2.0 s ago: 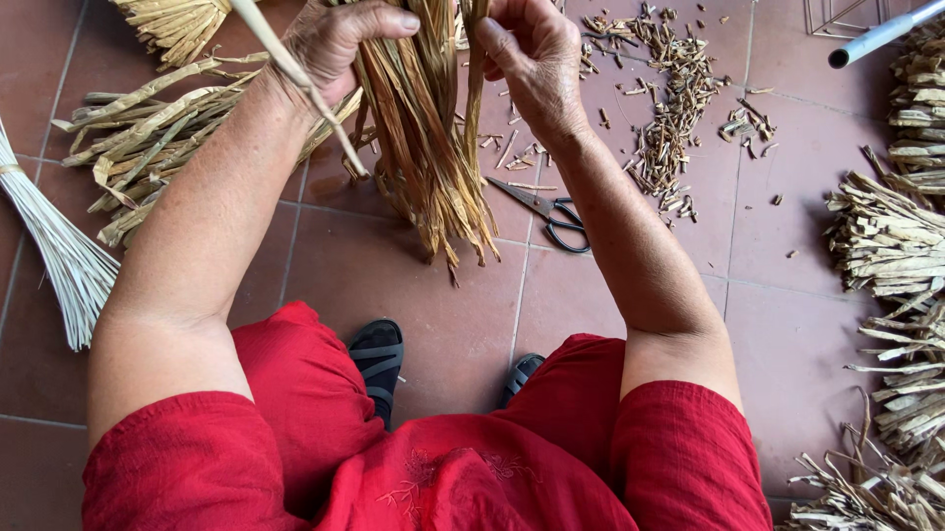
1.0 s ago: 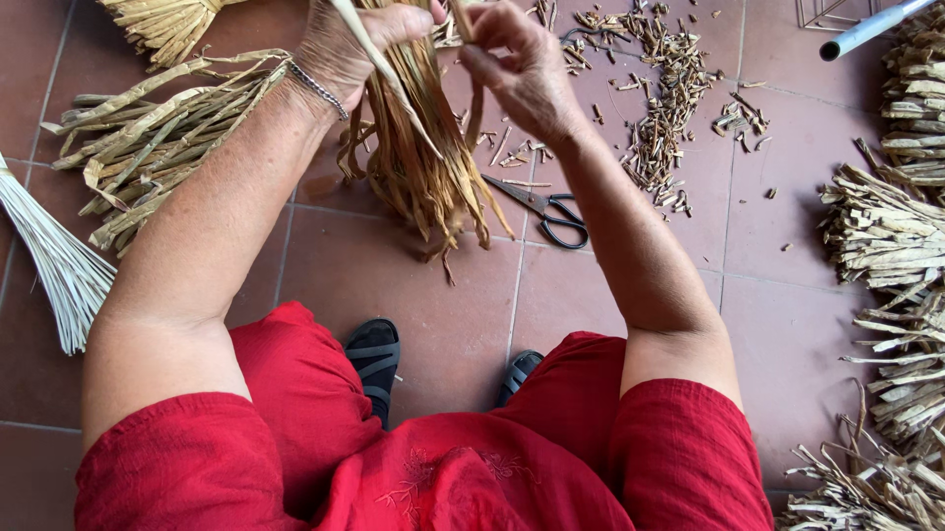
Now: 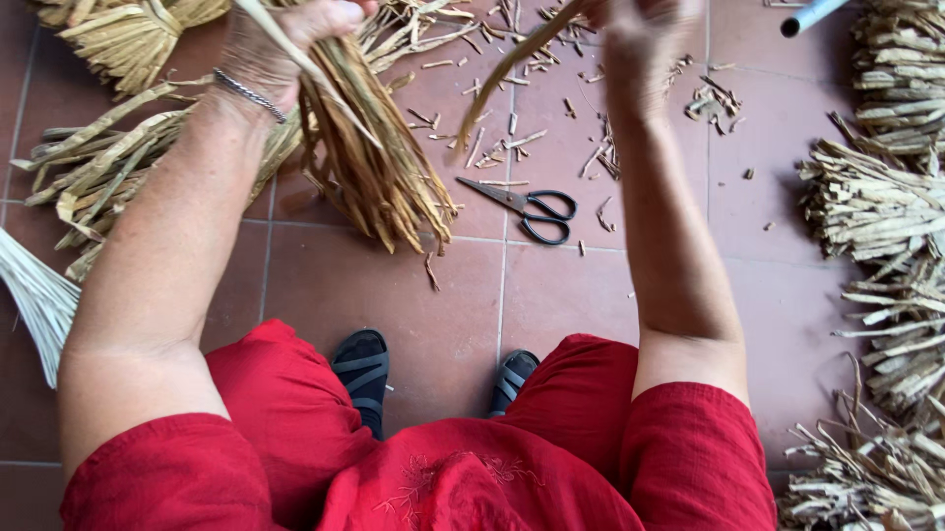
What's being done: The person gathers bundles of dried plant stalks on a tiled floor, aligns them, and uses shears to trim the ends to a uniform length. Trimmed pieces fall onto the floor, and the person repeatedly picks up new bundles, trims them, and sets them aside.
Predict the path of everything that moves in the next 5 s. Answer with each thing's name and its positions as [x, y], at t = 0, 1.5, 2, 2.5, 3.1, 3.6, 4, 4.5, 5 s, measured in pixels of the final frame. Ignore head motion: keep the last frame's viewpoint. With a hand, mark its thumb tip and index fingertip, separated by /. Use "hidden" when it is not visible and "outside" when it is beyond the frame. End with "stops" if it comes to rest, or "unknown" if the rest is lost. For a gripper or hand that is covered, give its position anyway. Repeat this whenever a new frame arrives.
bundle of dried brown stalks: [354, 118] [402, 126] [396, 52] [325, 120] [287, 199] [350, 236] [324, 225] [295, 206] [257, 178]
black-handled shears: [520, 204] [520, 204] [520, 204] [520, 204] [520, 204] [520, 204] [520, 204] [517, 212] [505, 188]

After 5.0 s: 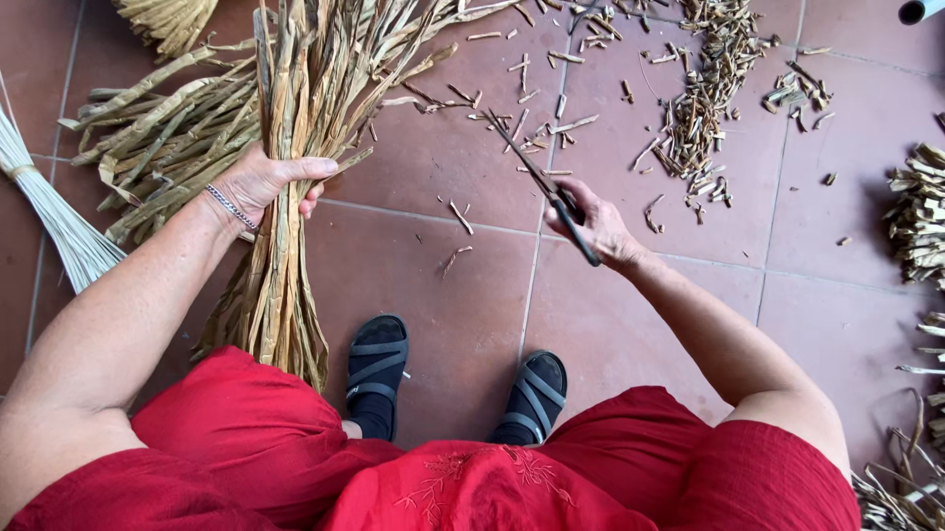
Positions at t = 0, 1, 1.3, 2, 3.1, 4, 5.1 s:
bundle of dried brown stalks: [288, 155] [311, 165] [328, 179] [335, 176] [333, 188] [342, 197] [352, 204]
black-handled shears: [546, 187] [598, 216] [604, 198] [656, 211] [685, 252] [700, 213] [655, 240]
left hand: [333, 169]/[326, 164] [357, 187]/[347, 178] [369, 204]/[360, 194] [364, 207]/[363, 201] [366, 215]/[359, 213] [374, 226]/[368, 219] [385, 229]/[375, 216]
right hand: [543, 220]/[554, 181] [548, 194]/[563, 157] [534, 172]/[537, 150] [545, 174]/[552, 142] [541, 207]/[560, 175] [549, 184]/[587, 122] [543, 194]/[562, 157]

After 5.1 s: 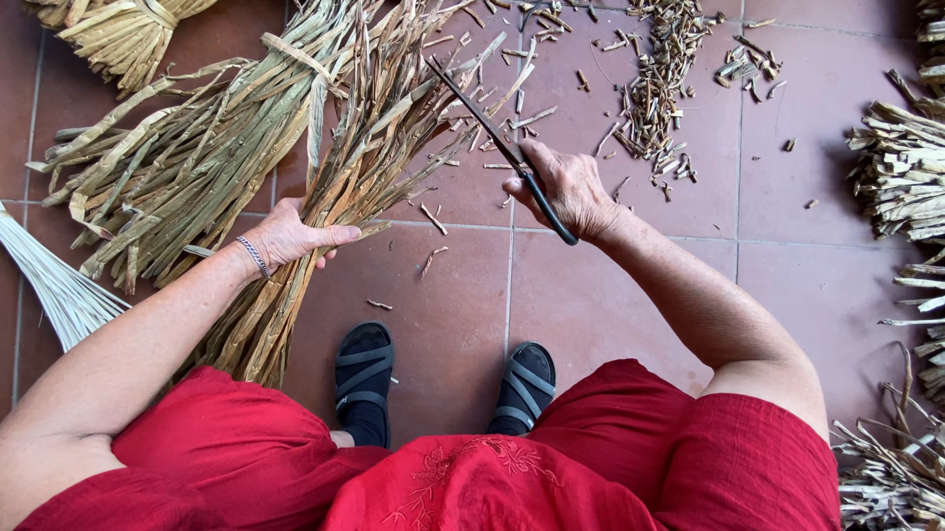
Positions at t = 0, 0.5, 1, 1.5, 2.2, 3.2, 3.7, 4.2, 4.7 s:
bundle of dried brown stalks: [322, 214] [332, 216] [348, 228] [348, 226] [360, 243] [362, 247] [343, 234] stops
black-handled shears: [514, 159] [517, 154] [505, 159] [532, 158] [497, 156] [520, 151] [539, 152] [533, 165] [530, 168]
left hand: [357, 235]/[347, 224] [362, 238]/[347, 227] [371, 257]/[357, 239] [368, 249]/[348, 224] [371, 268]/[357, 233] [369, 271]/[354, 237] [369, 252]/[342, 217] stops
right hand: [506, 184]/[522, 147] [513, 177]/[527, 130] [497, 183]/[508, 145] [526, 186]/[540, 143] [498, 201]/[509, 139] [511, 169]/[528, 147] [531, 178]/[547, 148] [529, 188]/[542, 147] [525, 191]/[534, 148]

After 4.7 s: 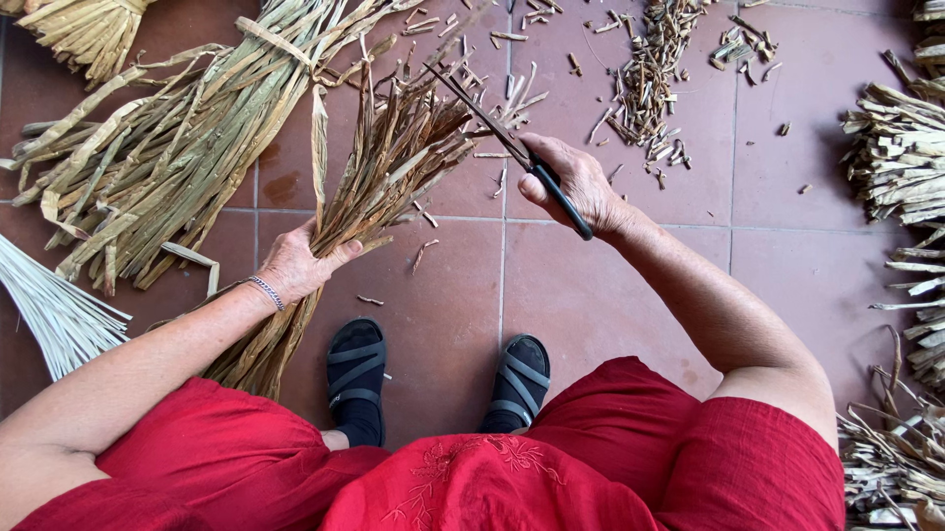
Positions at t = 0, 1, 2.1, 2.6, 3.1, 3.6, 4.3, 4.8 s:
bundle of dried brown stalks: [334, 230] [319, 223] [319, 224] [322, 226] [329, 233] [324, 224] [308, 223] [271, 205]
black-handled shears: [521, 155] [521, 137] [500, 158] [509, 157] [507, 153] [513, 171] [541, 129] [554, 133]
left hand: [360, 249]/[343, 225] [347, 237]/[337, 236] [353, 237]/[337, 236] [357, 239]/[338, 237] [360, 245]/[342, 240] [355, 235]/[338, 235] [341, 230]/[335, 231] [305, 213]/[304, 204]
right hand: [517, 180]/[525, 134] [522, 172]/[524, 140] [499, 204]/[514, 156] [510, 197]/[522, 155] [507, 196]/[525, 158] [510, 204]/[521, 164] [533, 166]/[542, 137] [575, 139]/[543, 140]

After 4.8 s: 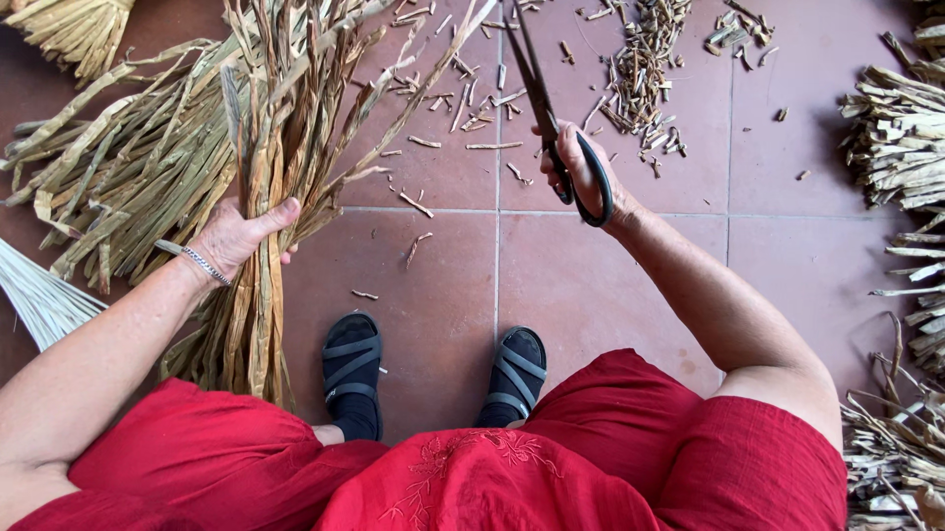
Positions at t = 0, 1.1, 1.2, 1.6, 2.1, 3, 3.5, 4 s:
bundle of dried brown stalks: [263, 199] [230, 183] [223, 182] [269, 189] [242, 228] [254, 253] [265, 203] [240, 188]
black-handled shears: [546, 121] [536, 118] [529, 121] [587, 94] [528, 94] [481, 123] [551, 86] [539, 130]
left hand: [297, 207]/[297, 198] [252, 191]/[269, 205] [245, 185]/[264, 208] [305, 199]/[267, 166] [284, 232]/[296, 199] [302, 259]/[328, 224] [313, 217]/[302, 203] [285, 191]/[281, 188]
right hand: [567, 126]/[535, 129] [545, 129]/[535, 134] [545, 128]/[527, 134] [591, 97]/[561, 106] [522, 138]/[543, 90] [498, 154]/[490, 100] [537, 108]/[556, 94] [529, 150]/[549, 135]

